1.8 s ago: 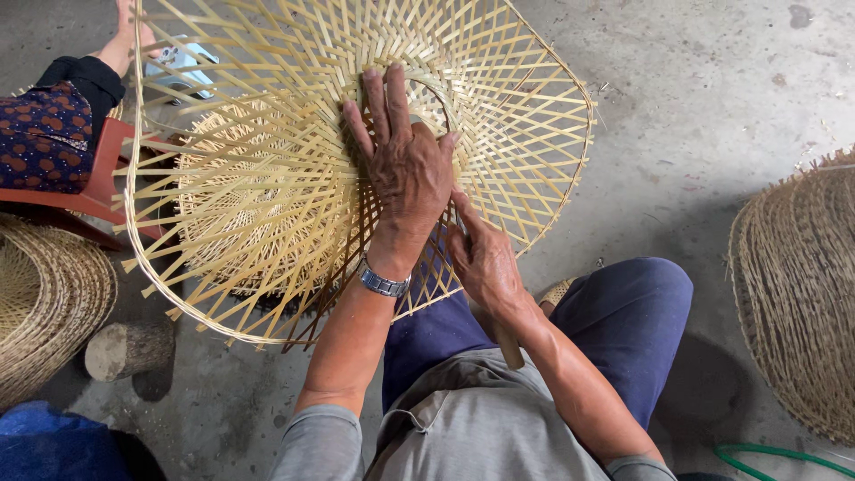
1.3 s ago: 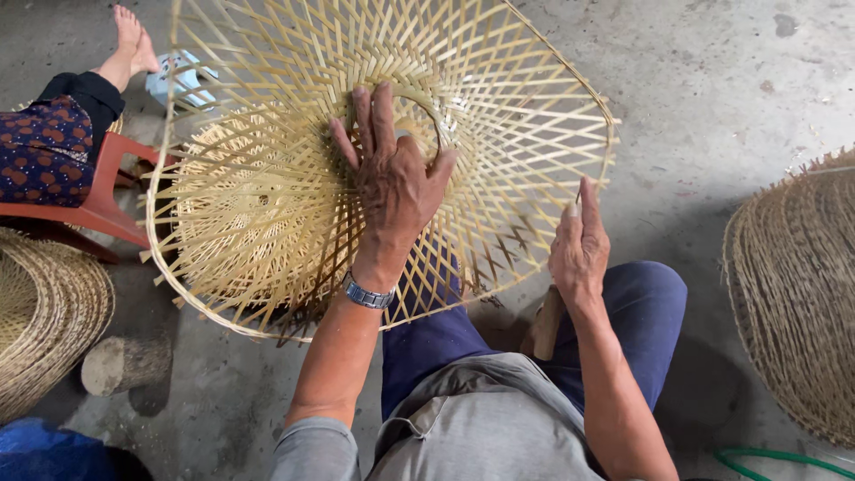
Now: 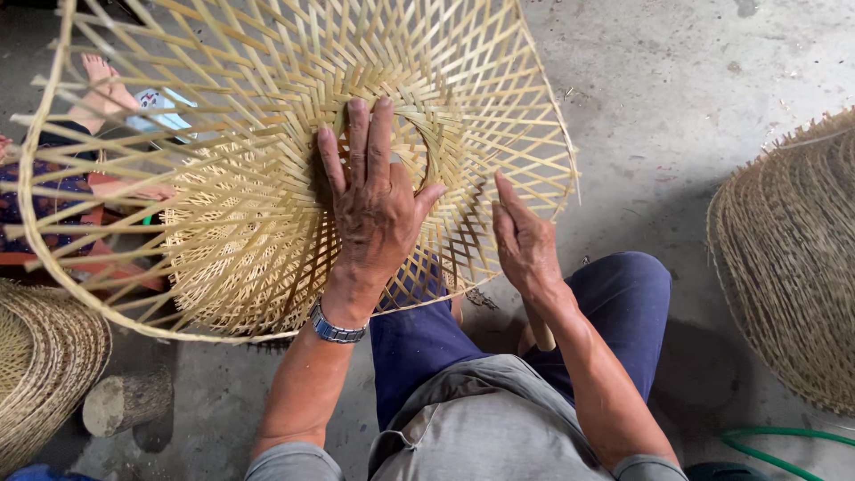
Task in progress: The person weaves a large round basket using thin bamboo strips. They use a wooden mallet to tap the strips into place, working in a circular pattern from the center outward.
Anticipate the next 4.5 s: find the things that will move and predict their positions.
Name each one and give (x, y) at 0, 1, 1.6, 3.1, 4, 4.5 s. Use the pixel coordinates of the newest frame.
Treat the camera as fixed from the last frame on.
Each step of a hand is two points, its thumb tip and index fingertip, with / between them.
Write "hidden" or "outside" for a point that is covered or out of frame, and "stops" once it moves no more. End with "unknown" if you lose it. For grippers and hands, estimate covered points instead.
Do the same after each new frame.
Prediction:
large open-weave bamboo disc: (381, 150) (395, 153) (405, 163) (399, 162) (320, 141) (332, 134)
knife with long wooden handle: (530, 294) (622, 252) (604, 255) (594, 261) (538, 347) (560, 331)
left hand: (442, 191)/(399, 170) (435, 209)/(393, 187) (439, 220)/(397, 197) (435, 217)/(402, 178) (370, 185)/(315, 177) (387, 184)/(332, 178)
right hand: (499, 211)/(502, 175) (507, 245)/(493, 191) (519, 259)/(483, 227) (504, 259)/(478, 223) (541, 268)/(527, 273) (556, 250)/(544, 232)

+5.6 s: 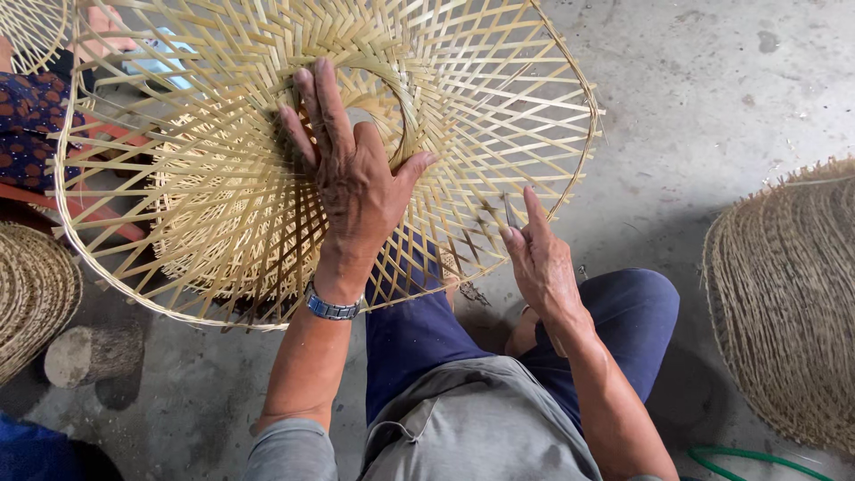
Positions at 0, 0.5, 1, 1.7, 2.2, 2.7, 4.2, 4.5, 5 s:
large open-weave bamboo disc: (358, 120) (359, 126) (355, 126) (384, 132) (428, 151) (455, 185) (450, 191) stops
knife with long wooden handle: (537, 281) (531, 284) (522, 287) (566, 263) (570, 268) (565, 257) (552, 235) (541, 231) (543, 241)
left hand: (435, 154)/(373, 133) (438, 161)/(372, 133) (435, 161)/(375, 144) (437, 185)/(395, 153) (458, 199)/(415, 169) (476, 207)/(444, 194) stops
right hand: (506, 232)/(532, 187) (503, 218)/(534, 175) (484, 224)/(492, 202) (482, 258)/(490, 245) (492, 258)/(500, 248) (493, 250)/(497, 245) (494, 255)/(485, 250) (472, 248)/(478, 244) (475, 258)/(474, 260)

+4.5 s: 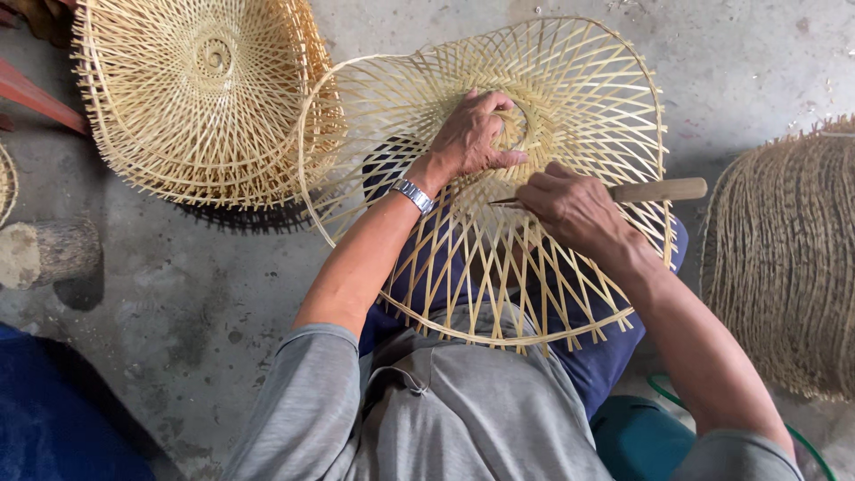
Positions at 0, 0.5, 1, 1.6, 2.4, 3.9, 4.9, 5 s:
large open-weave bamboo disc: (497, 134) (496, 132) (483, 112) (400, 42) (419, 37) (417, 46) (409, 45) (408, 45)
knife with long wooden handle: (608, 195) (609, 208) (690, 267) (575, 293) (531, 247) (542, 251) (530, 233) (529, 232)
left hand: (524, 164)/(485, 145) (522, 162)/(485, 142) (511, 138)/(467, 119) (477, 85)/(412, 63) (497, 88)/(433, 59) (503, 91)/(432, 67) (500, 90)/(428, 60) (498, 89)/(427, 58)
right hand: (523, 206)/(530, 202) (524, 217)/(523, 219) (611, 254)/(586, 245) (565, 223)/(565, 187) (515, 179)/(538, 131) (533, 178)/(522, 199) (504, 179)/(512, 193) (505, 181)/(514, 191)

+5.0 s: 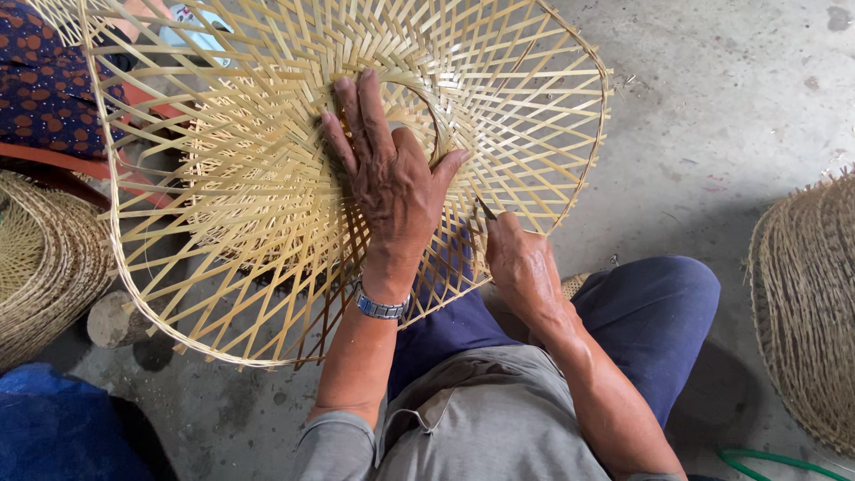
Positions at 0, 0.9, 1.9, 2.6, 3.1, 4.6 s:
knife with long wooden handle: (518, 274) (549, 282) (563, 276) (558, 279) (556, 285) (591, 268)
right hand: (490, 229)/(501, 238) (480, 230)/(502, 239) (491, 230)/(511, 237) (492, 232)/(510, 241) (497, 230)/(505, 230) (584, 207)/(571, 221)

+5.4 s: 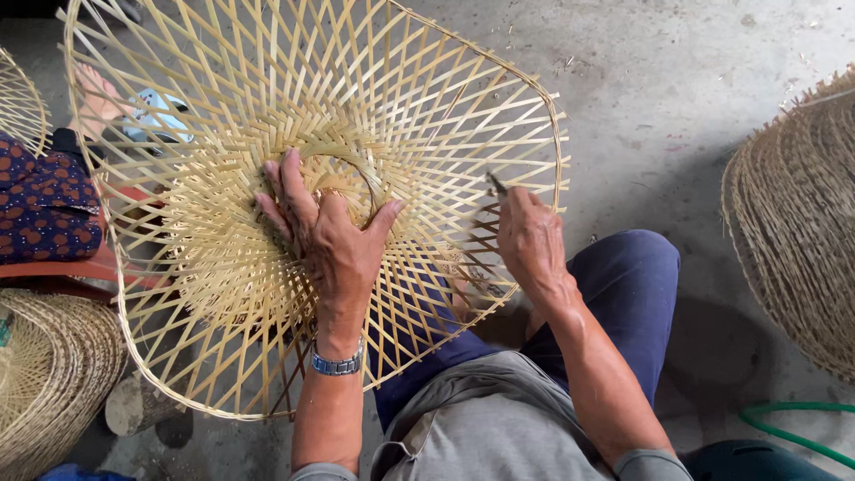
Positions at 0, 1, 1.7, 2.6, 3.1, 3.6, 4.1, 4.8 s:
large open-weave bamboo disc: (329, 190) (328, 190) (322, 183) (452, 148) (457, 158) stops
knife with long wooden handle: (529, 243) (514, 250) (552, 251) (578, 250) (567, 231) (576, 248) (582, 263) (631, 281)
left hand: (400, 204)/(346, 204) (398, 207)/(347, 210) (392, 204)/(338, 200) (473, 177)/(442, 157) (482, 200)/(452, 168) stops
right hand: (501, 204)/(509, 207) (490, 210)/(500, 215) (526, 216)/(527, 211) (522, 265)/(504, 256) (512, 263)/(498, 260) (521, 277)/(505, 270) (530, 287)/(514, 281) (547, 266)/(542, 255)

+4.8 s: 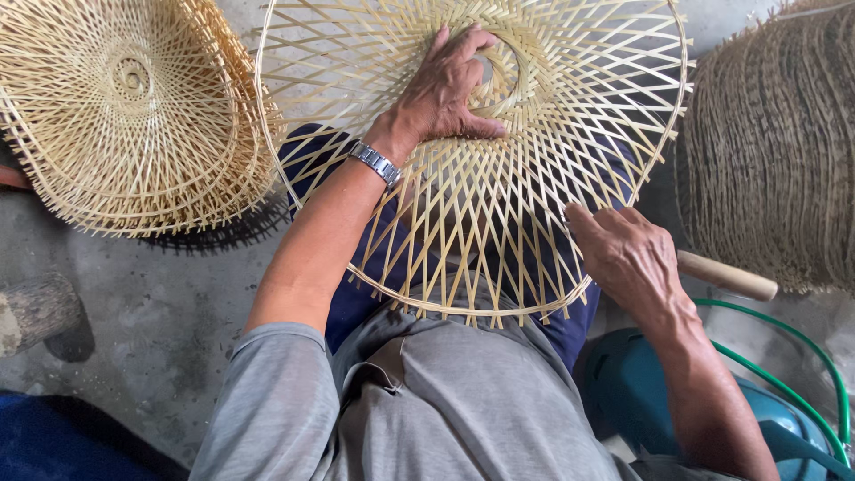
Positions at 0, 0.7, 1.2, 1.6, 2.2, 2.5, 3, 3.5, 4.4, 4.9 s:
large open-weave bamboo disc: (484, 80) (486, 81) (487, 87) (487, 88) (489, 88) (488, 90) (487, 86) (487, 86) (487, 83) (446, 3)
knife with long wooden handle: (671, 259) (655, 255) (645, 254) (688, 246) (646, 234) (659, 227) (643, 232) (654, 244) (635, 240) (647, 253)
left hand: (504, 142)/(469, 93) (507, 140)/(470, 95) (507, 146)/(471, 101) (507, 147)/(471, 101) (509, 147)/(475, 99) (508, 150)/(473, 102) (506, 150)/(473, 101) (506, 147)/(472, 99) (504, 148)/(471, 99) (480, 82)/(431, 25)
right hand: (575, 228)/(572, 215) (547, 233)/(545, 183) (552, 219)/(537, 188) (596, 191)/(593, 155) (544, 220)/(527, 187) (565, 192)/(557, 166) (547, 213)/(536, 171) (551, 215)/(542, 175) (544, 202)/(533, 173) (652, 169)/(655, 157)

